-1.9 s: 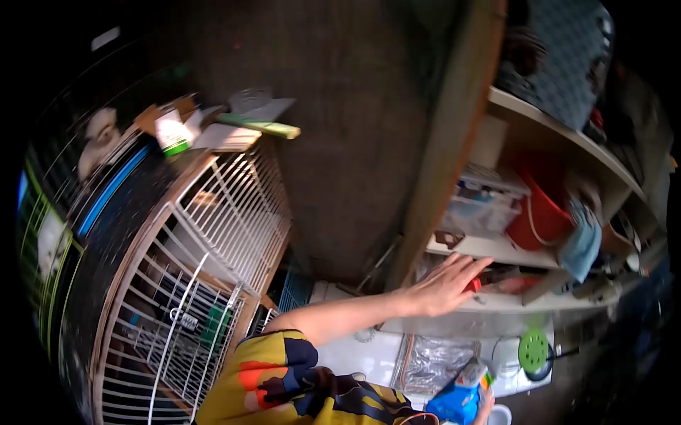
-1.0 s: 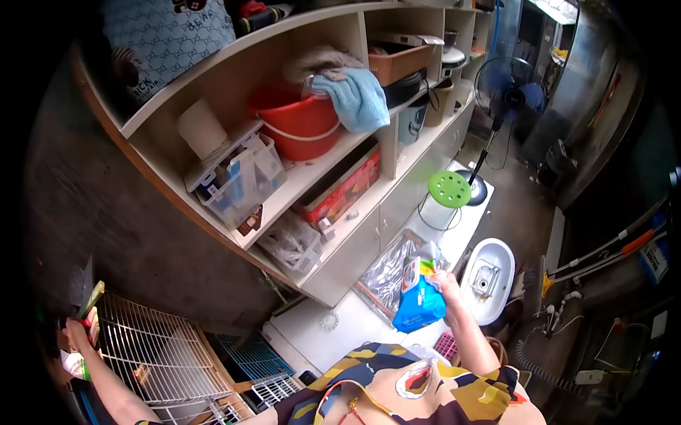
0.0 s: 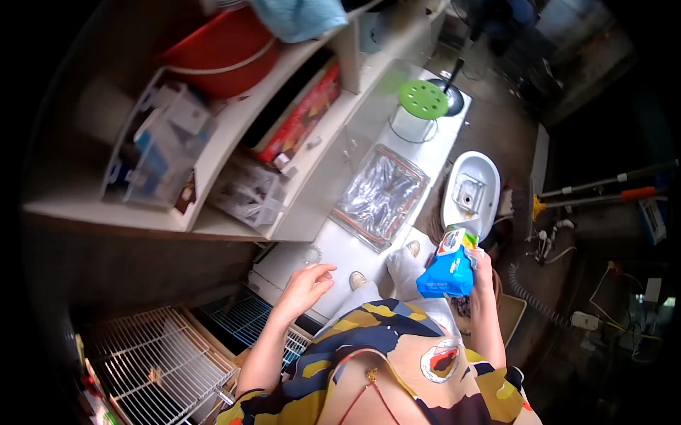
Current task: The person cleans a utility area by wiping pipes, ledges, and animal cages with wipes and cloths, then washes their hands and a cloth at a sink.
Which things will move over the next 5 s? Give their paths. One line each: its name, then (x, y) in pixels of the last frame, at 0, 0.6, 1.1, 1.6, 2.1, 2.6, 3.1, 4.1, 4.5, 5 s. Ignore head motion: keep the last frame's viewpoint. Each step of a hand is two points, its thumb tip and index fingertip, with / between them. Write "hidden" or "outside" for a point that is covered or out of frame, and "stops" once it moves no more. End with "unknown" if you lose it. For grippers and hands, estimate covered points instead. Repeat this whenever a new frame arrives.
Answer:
blue and grey wet wipes pack: (449, 265) (495, 212) (499, 199) (491, 179) (482, 166) (501, 171) (515, 181) (512, 203) (526, 214) (508, 231)
small white bottle: (314, 142) (314, 142) (314, 142) (323, 138) (384, 81) (439, 30) (479, 33) (522, 37) (552, 59) (585, 178)
left hand: (330, 284)/(333, 269) (404, 197)/(403, 190) (322, 161)/(318, 151) (326, 139)/(322, 132) (382, 76)/(384, 74) (439, 26)/(436, 24) (484, 40)/(482, 32) (516, 26)/(525, 36) (550, 45)/(556, 52) (582, 181)/(593, 175)
right hand: (468, 249)/(461, 244) (507, 201)/(501, 198) (511, 189)/(505, 189) (504, 170)/(499, 170) (498, 160)/(493, 159) (517, 167)/(511, 164) (531, 180)/(526, 177) (529, 207)/(526, 203) (541, 219)/(539, 214) (517, 227)/(514, 226)

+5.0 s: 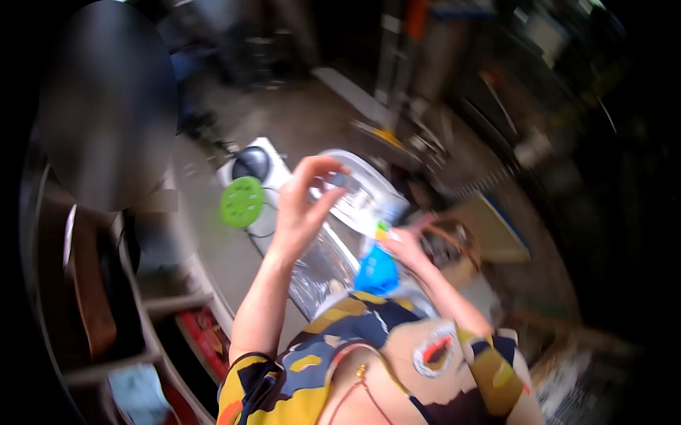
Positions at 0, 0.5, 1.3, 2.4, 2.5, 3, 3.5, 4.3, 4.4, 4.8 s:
blue and grey wet wipes pack: (380, 255) (382, 288) (335, 225) (268, 224) (275, 225) (279, 248) (278, 208) (259, 108) (260, 95) (252, 56)
crumpled white wipe: hidden hidden (356, 215) (337, 206) (336, 207) (337, 198) (325, 172) (292, 97) hidden hidden
small grey metal frame: (359, 198) (359, 198) (359, 198) (359, 198) (359, 198) (352, 192) (342, 183) (288, 88) (281, 77) hidden
left hand: (341, 190)/(339, 165) (445, 233)/(454, 209) (298, 220)/(324, 218) (257, 218)/(265, 222) (264, 223)/(272, 226) (275, 251)/(281, 253) (269, 207)/(276, 211) (244, 108)/(256, 109) (247, 93)/(259, 95) (242, 55)/(253, 56)
right hand: (380, 241)/(379, 241) (385, 250)/(386, 248) (346, 214)/(341, 214) (337, 200)/(339, 198) (338, 198)/(341, 197) (337, 188)/(340, 189) (340, 183)/(342, 186) (288, 92)/(293, 94) (278, 83)/(281, 83) (269, 54)/(269, 53)

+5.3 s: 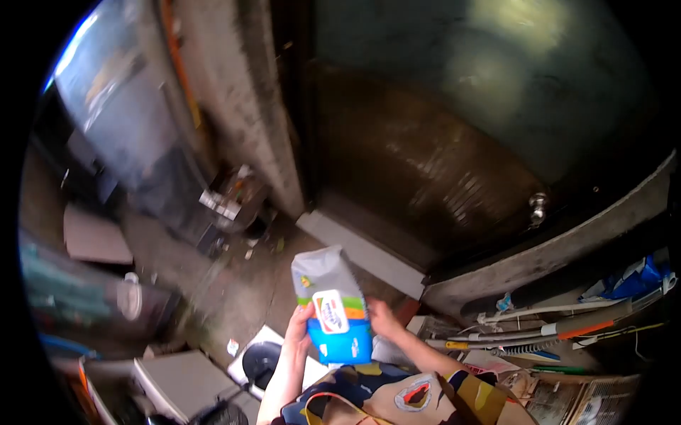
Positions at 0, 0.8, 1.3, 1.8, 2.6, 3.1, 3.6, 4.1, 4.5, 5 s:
blue and grey wet wipes pack: (332, 306) (422, 238) (423, 290) (429, 308) (424, 307) (457, 298) (457, 302) (444, 294) (457, 295) (450, 296)
crumpled white wipe: hidden (519, 253) (435, 353) (478, 385) (641, 297) (660, 299) (640, 306) (619, 310) (605, 308) (659, 300)
left hand: (312, 305)/(323, 293) (414, 212)/(417, 214) (438, 258)/(436, 261) (446, 284)/(442, 283) (438, 281)/(430, 280) (471, 274)/(458, 274) (469, 278)/(460, 278) (458, 269)/(444, 268) (471, 268)/(463, 270) (461, 271)/(455, 271)
right hand: (365, 307)/(357, 294) (530, 235)/(521, 247) (436, 353)/(454, 339) (484, 389)/(493, 390) (644, 302)/(648, 301) (662, 296)/(661, 296) (617, 302)/(619, 305) (620, 309)/(616, 309) (609, 308)/(609, 308) (658, 295)/(653, 291)

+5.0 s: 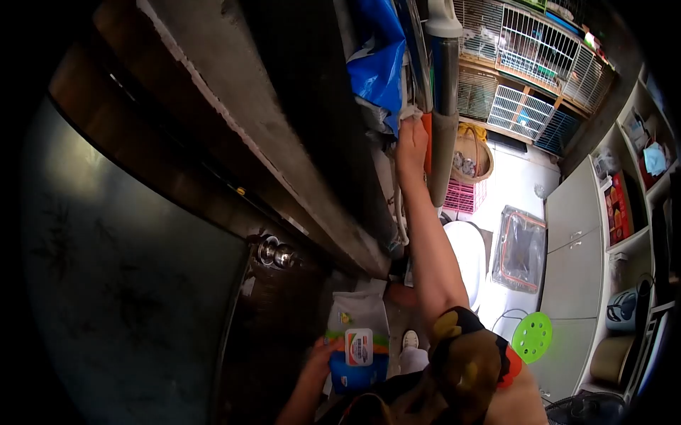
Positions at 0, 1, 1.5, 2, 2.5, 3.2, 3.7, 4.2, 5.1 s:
crumpled white wipe: (410, 114) (404, 207) (411, 210) (401, 200) (391, 152) (393, 177) (394, 191) (394, 196) (394, 204)
right hand: (403, 124)/(397, 121) (401, 207)/(400, 201) (423, 198)/(414, 190) (400, 188)/(407, 185) (402, 141)/(395, 150) (398, 228)/(399, 227) (393, 188)/(391, 188) (410, 231)/(407, 230) (391, 210)/(394, 204)

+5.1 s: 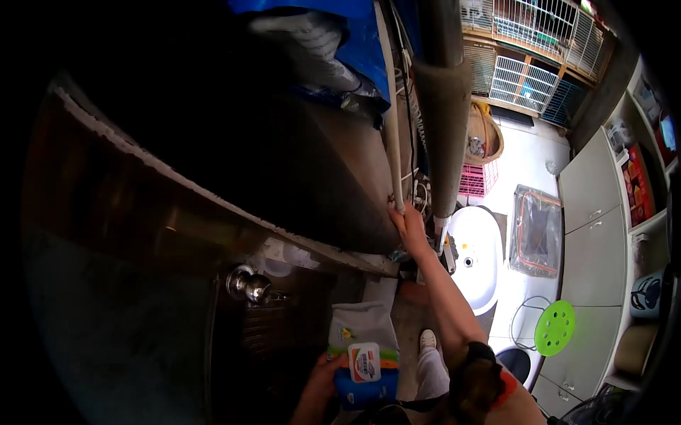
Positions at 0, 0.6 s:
right hand: (390, 212)/(393, 202) (398, 199)/(395, 209)

